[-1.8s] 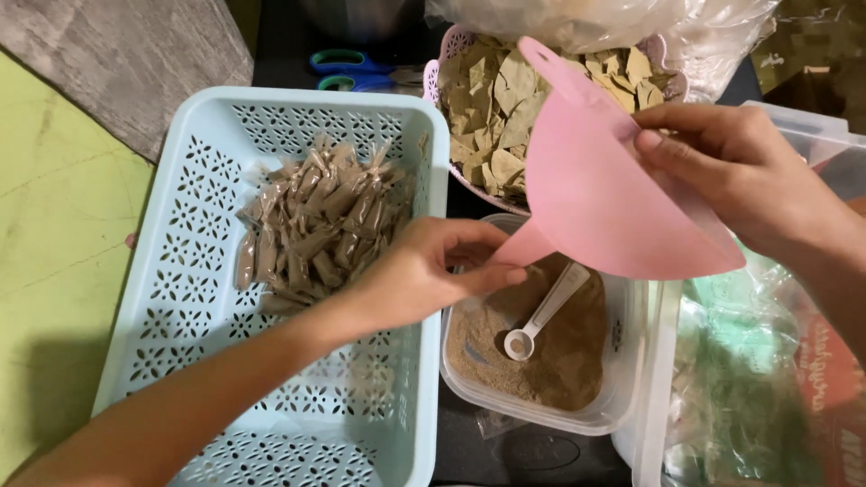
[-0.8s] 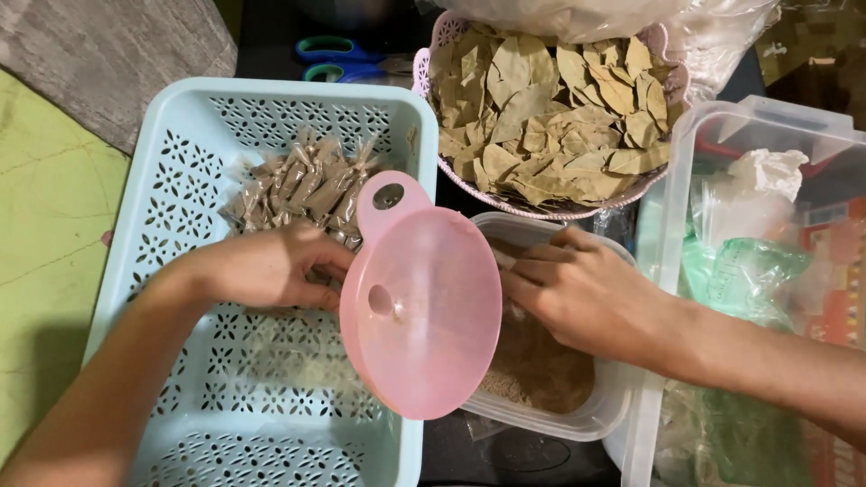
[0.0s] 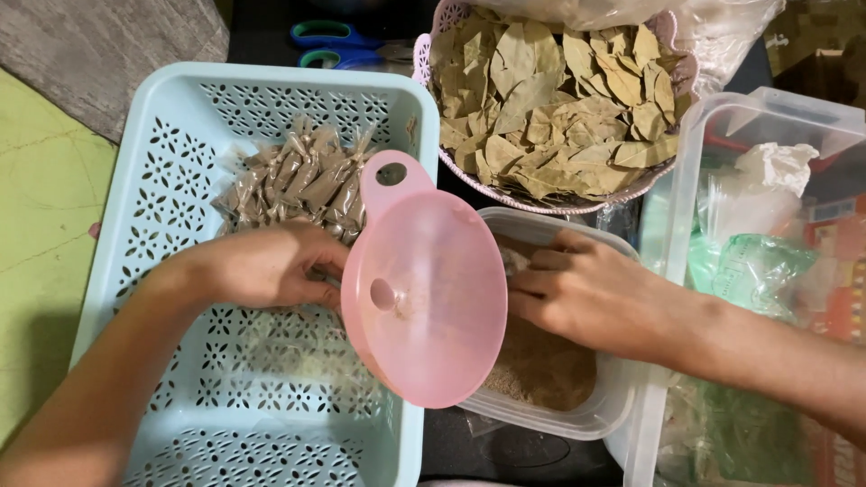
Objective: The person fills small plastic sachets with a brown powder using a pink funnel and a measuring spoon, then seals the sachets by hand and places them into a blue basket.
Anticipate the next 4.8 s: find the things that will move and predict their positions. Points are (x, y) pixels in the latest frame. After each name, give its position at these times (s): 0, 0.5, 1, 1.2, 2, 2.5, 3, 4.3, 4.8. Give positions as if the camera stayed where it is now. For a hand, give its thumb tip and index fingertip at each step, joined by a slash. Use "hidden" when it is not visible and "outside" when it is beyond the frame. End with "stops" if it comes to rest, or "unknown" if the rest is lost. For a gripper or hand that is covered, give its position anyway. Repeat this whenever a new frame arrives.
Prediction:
pink plastic funnel: (424, 294) (422, 319) (424, 316) (423, 313) (432, 306) (431, 299) (431, 298) (419, 313) (426, 308)
white measuring spoon: (514, 262) (557, 328) (565, 299) (573, 276) (505, 255) (424, 264) (429, 269) (579, 262) (559, 302)
left hand: (356, 313)/(373, 304) (353, 309)/(372, 312) (355, 318)/(370, 311) (353, 318)/(361, 313) (368, 313)/(354, 311) (361, 316)/(376, 310) (365, 317)/(375, 308) (355, 314)/(358, 312) (360, 314)/(352, 313)
right hand: (536, 303)/(525, 306) (566, 337)/(554, 322) (588, 284)/(553, 283) (594, 253)/(562, 267) (538, 261)/(510, 233) (465, 257)/(440, 251) (477, 288)/(444, 268) (646, 261)/(582, 250) (584, 290)/(574, 290)

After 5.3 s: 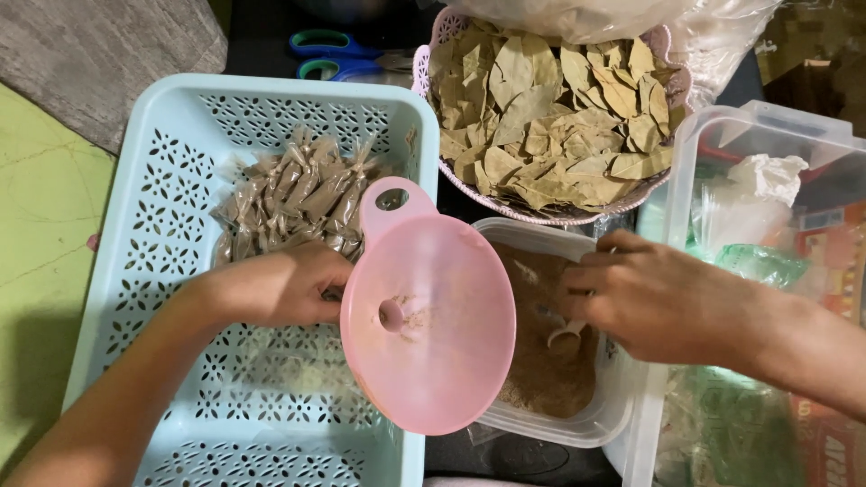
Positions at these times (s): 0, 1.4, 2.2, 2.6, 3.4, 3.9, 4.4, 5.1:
white measuring spoon: (575, 326) (415, 298) (438, 284) (561, 204) (555, 344) (578, 329) (609, 270) (412, 286)
left hand: (362, 322)/(350, 325) (343, 309)/(366, 308) (357, 320)/(347, 325) (358, 319)/(332, 324) (358, 317)/(343, 323) (361, 317)/(361, 322) (360, 316)/(349, 323) (349, 315)/(361, 318)
right hand: (606, 297)/(557, 309) (444, 298)/(431, 286) (470, 287)/(450, 273) (610, 186)/(606, 193) (577, 327)/(553, 338) (617, 302)/(582, 319) (627, 254)/(595, 261) (446, 293)/(424, 266)

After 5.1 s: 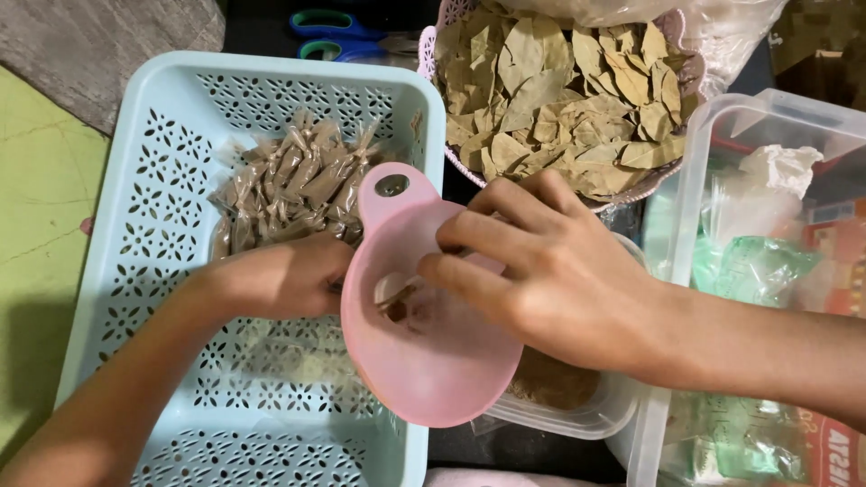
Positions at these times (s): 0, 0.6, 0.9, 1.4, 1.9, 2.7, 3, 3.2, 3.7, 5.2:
pink plastic funnel: (429, 310) (431, 308) (432, 305) (432, 304) (433, 302) (447, 306) (450, 317) (443, 314) (433, 137) (552, 163)
white measuring spoon: (417, 277) (436, 281) (432, 281) (429, 285) (438, 272) (528, 304) (552, 312) (548, 311) (536, 320) (538, 320)
left hand: (350, 306)/(363, 309) (351, 305)/(361, 307) (360, 309)/(346, 313) (362, 312)/(361, 312) (362, 311)/(370, 309) (370, 314)/(368, 312) (375, 320)/(378, 315) (368, 319)/(361, 318) (407, 279)/(423, 262) (539, 276)/(532, 255)
right hand: (451, 285)/(430, 257) (455, 276)/(448, 280) (464, 290)/(441, 290) (447, 291)/(445, 296) (490, 279)/(450, 251) (622, 240)/(608, 225) (586, 299)/(557, 288) (568, 317)/(554, 294) (549, 298)/(540, 281) (565, 289)/(532, 237)

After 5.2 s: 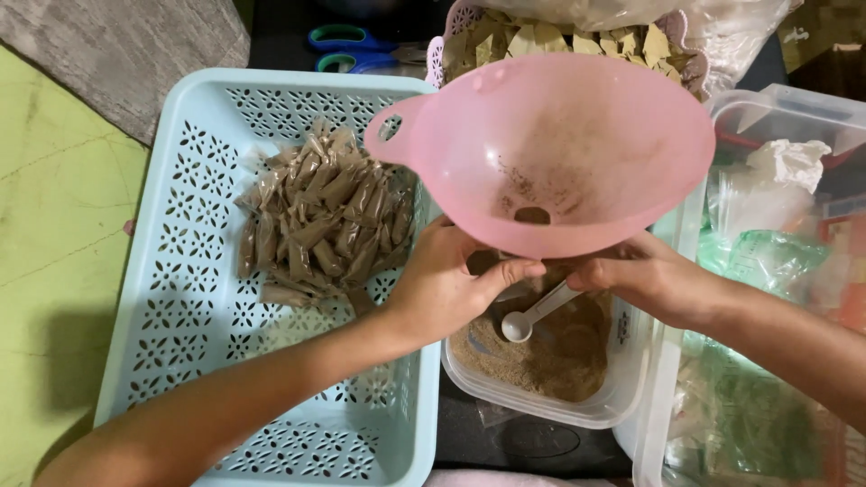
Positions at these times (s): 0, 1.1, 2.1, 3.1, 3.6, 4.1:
pink plastic funnel: (555, 157) (554, 154) (559, 158) (560, 155) (540, 144) (555, 291)
left hand: (545, 264)/(538, 245) (546, 268)/(534, 248) (548, 270)/(540, 244) (545, 271)/(537, 249) (539, 266)/(530, 256) (520, 270)/(539, 257)
right hand: (574, 281)/(542, 232) (565, 243)/(531, 206) (565, 229)/(542, 181) (572, 222)/(564, 160) (600, 223)/(767, 57) (611, 355)/(615, 357)

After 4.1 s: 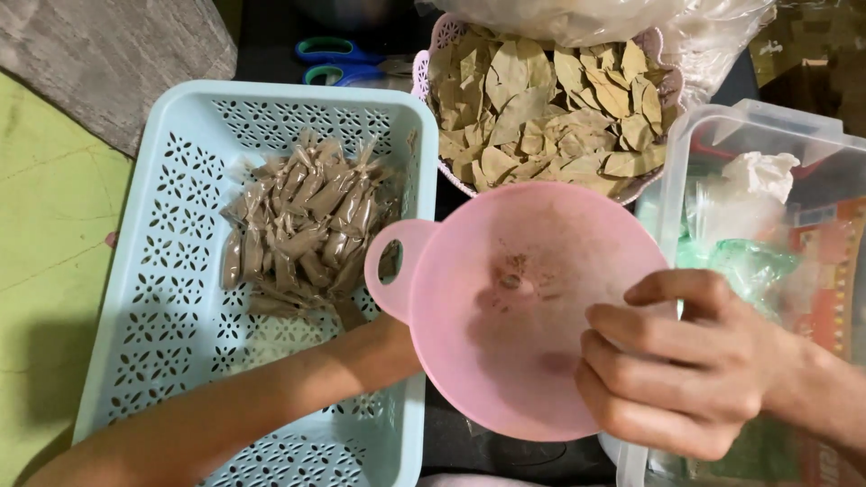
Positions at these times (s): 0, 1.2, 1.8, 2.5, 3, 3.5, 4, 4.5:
pink plastic funnel: (534, 308) (628, 181) (573, 288) (524, 312) stops
small clear plastic sachet: hidden (504, 296) (486, 250) (501, 247) (493, 263) (491, 272) (502, 275) (516, 265)
left hand: (504, 284)/(522, 271) (511, 280)/(535, 234) (502, 236)/(501, 213) (497, 239)/(520, 206) (523, 279)/(530, 255) (517, 274)/(518, 277) (508, 283)/(516, 283) (505, 269)/(523, 247)
right hand: (589, 373)/(594, 373) (613, 283)/(680, 256) (548, 356)/(566, 339) (524, 262)/(510, 241) (532, 254)/(518, 244) (554, 233)/(543, 216) (536, 308)/(501, 242) (529, 291)/(577, 274)

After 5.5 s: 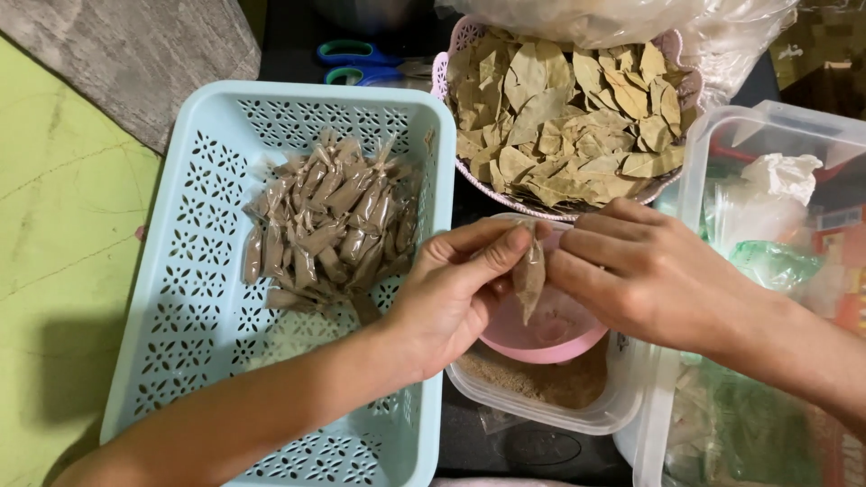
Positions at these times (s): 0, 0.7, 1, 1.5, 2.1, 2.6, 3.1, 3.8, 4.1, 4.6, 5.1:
small clear plastic sachet: (529, 275) (559, 239) (555, 213) (535, 229) (534, 250) (526, 251) (523, 260) (520, 264) (521, 268) (526, 274) (530, 279)
left hand: (519, 246)/(526, 223) (511, 234)/(512, 203) (515, 239)/(514, 212) (531, 247)/(538, 220) (542, 272)/(538, 244) (539, 275)/(541, 253) (535, 278)/(531, 271) (529, 282)/(524, 273) (530, 285)/(526, 276) (527, 284)/(529, 272) (529, 285)/(533, 270)
right hand: (545, 276)/(549, 266) (561, 268)/(588, 275) (560, 241)/(545, 258) (542, 264)/(551, 268) (568, 240)/(578, 253) (554, 246)/(539, 227) (543, 265)/(533, 242) (541, 273)/(532, 250) (540, 280)/(530, 256) (535, 285)/(537, 259) (544, 291)/(543, 269)

